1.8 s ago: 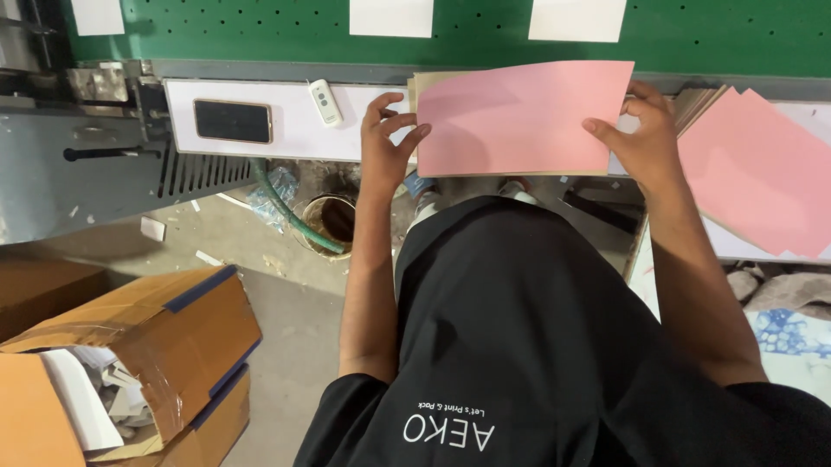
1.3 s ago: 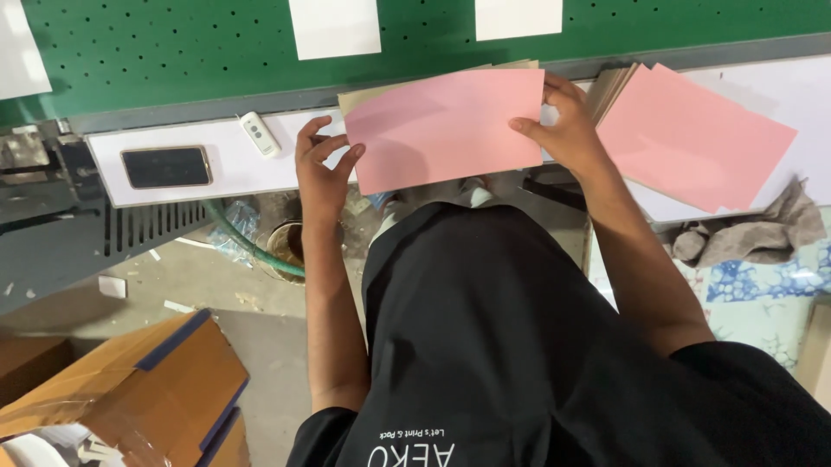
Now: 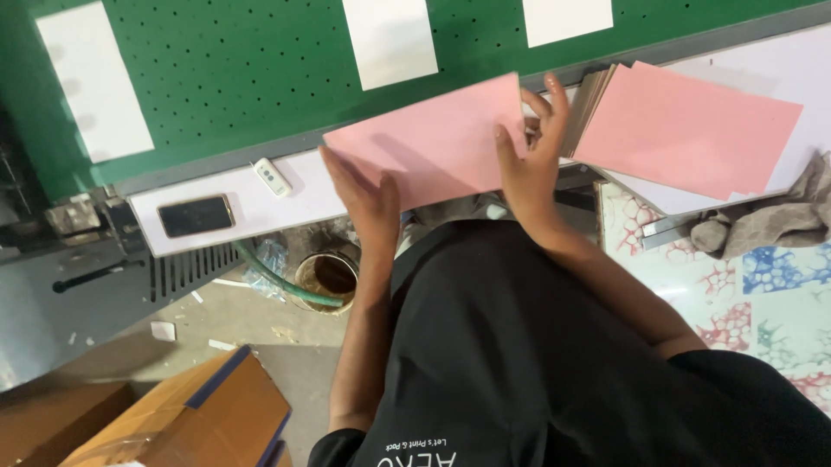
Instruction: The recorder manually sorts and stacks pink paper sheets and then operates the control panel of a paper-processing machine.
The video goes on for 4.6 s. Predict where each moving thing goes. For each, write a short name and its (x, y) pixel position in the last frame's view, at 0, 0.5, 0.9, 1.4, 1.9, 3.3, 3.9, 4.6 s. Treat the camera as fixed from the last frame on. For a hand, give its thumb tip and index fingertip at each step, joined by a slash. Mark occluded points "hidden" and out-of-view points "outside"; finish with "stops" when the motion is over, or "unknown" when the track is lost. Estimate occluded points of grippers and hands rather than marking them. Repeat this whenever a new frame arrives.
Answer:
pink paper sheet: (428, 143) (702, 115) (671, 146) stops
pink paper sheet with white back: (392, 36) (392, 36) (392, 36) outside (535, 74) (438, 155) (433, 157) (422, 149)
left hand: (387, 174)/(326, 149) (415, 165)/(398, 134) (421, 165)/(403, 139) (411, 147)/(394, 127) (434, 129)/(450, 119) (376, 187)/(364, 177) (375, 188)/(351, 170) (380, 191)/(335, 155)
right hand: (499, 129)/(553, 83) (768, 130)/outside (534, 66)/(501, 35) (466, 27)/(469, 17) (571, 113)/(584, 106) (516, 156)/(534, 149) (512, 160)/(526, 149) (474, 146)/(522, 84)

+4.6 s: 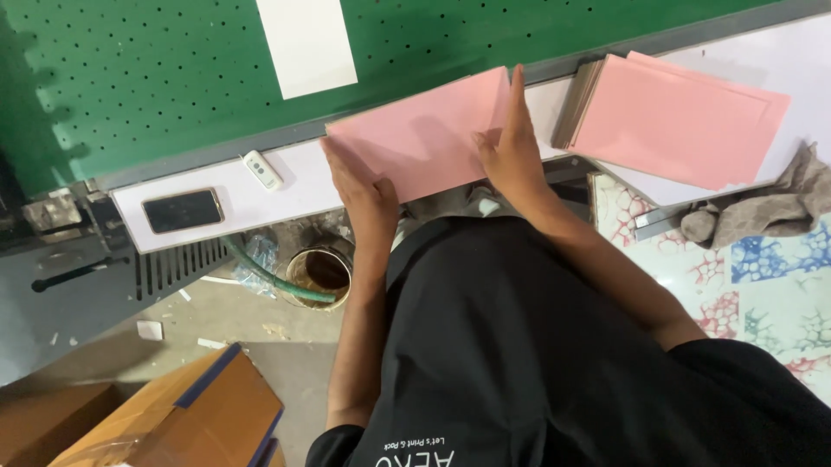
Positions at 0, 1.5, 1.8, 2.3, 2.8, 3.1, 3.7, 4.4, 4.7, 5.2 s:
pink paper sheet with white back: (419, 136) (628, 145) (628, 145) (628, 145) (628, 145) (628, 145) (628, 145) (628, 145) (628, 145) hidden
pink paper sheet with white back: (308, 43) (308, 43) outside (407, 2) (447, 136) (450, 142) (443, 143) (438, 141) (450, 133) (696, 91)
left hand: (375, 181)/(330, 143) (412, 152)/(389, 129) (405, 151)/(379, 125) (378, 73)/(387, 83) (377, 182)/(368, 178) (381, 186)/(373, 179) (372, 188)/(364, 176) (414, 190)/(408, 148) (407, 181)/(358, 149) (407, 161)/(367, 143)
right hand: (472, 136)/(521, 72) (466, 55)/(424, 51) outside (452, 23)/(459, 1) (520, 142)/(527, 132) (517, 153)/(524, 145) (521, 150)/(538, 147) (453, 161)/(472, 108) (493, 136)/(549, 73) (773, 112)/outside

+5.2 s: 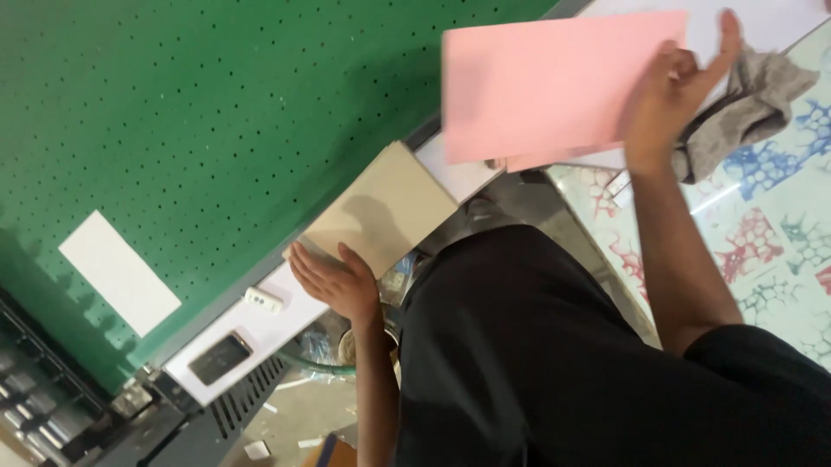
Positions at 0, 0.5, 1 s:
pink paper sheet with white back: (558, 88) (604, 97) (530, 142)
left hand: (340, 243)/(294, 248) (341, 242)/(298, 246) (326, 248)/(267, 255)
right hand: (657, 63)/(714, 24) (560, 79)/(601, 37) (246, 201)/(182, 166)

